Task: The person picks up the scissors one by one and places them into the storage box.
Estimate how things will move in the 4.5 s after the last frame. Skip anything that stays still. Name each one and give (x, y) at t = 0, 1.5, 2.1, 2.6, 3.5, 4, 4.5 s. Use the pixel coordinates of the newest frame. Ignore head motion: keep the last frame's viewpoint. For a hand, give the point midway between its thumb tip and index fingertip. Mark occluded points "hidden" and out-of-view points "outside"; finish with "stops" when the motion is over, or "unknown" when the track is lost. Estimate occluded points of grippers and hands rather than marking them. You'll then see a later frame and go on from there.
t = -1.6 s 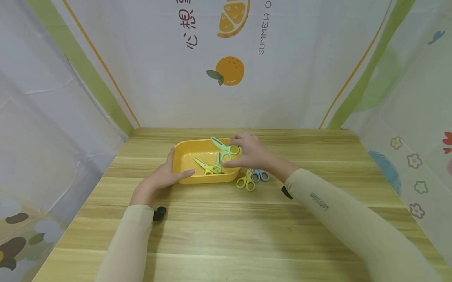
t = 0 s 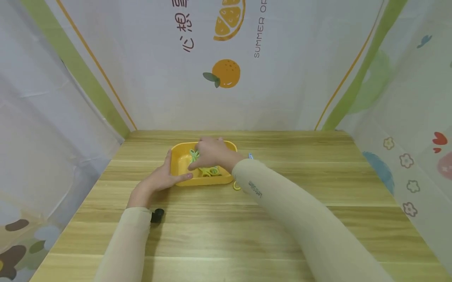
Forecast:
green scissors: (194, 156) (189, 167) stops
right hand: (188, 162) (180, 158) (189, 149) (195, 138) (216, 135) (224, 140) (240, 146)

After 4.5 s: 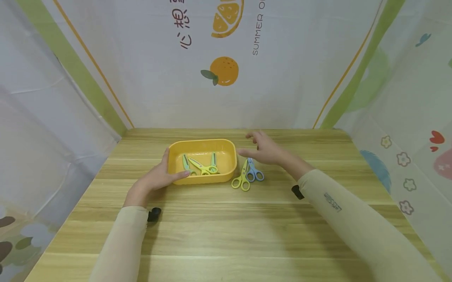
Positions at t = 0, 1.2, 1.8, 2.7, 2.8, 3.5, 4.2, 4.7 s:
right hand: (238, 145) (247, 167) (249, 175) (254, 177) (255, 177) (250, 177) stops

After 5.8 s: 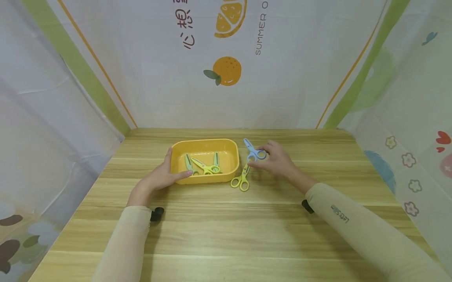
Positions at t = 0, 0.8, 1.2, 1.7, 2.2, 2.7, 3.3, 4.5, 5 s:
blue scissors: (253, 151) (235, 149) (226, 150) (219, 158) stops
right hand: (249, 159) (232, 158) (223, 158) (215, 163) (215, 156) (219, 155) (236, 154) (237, 186) (236, 186)

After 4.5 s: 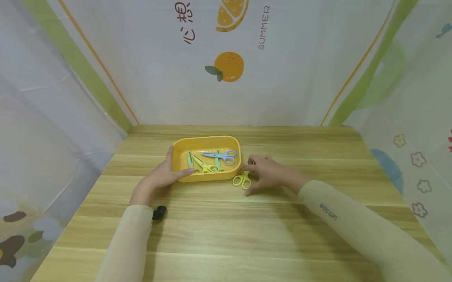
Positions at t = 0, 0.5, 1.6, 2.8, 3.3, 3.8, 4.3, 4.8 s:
yellow scissors: (245, 175) (245, 175) (248, 178) (253, 154) (245, 148) (229, 143) (211, 141) (200, 140)
right hand: (239, 184) (238, 185) (239, 186) (247, 163) (238, 156) (223, 153) (207, 152) (194, 149)

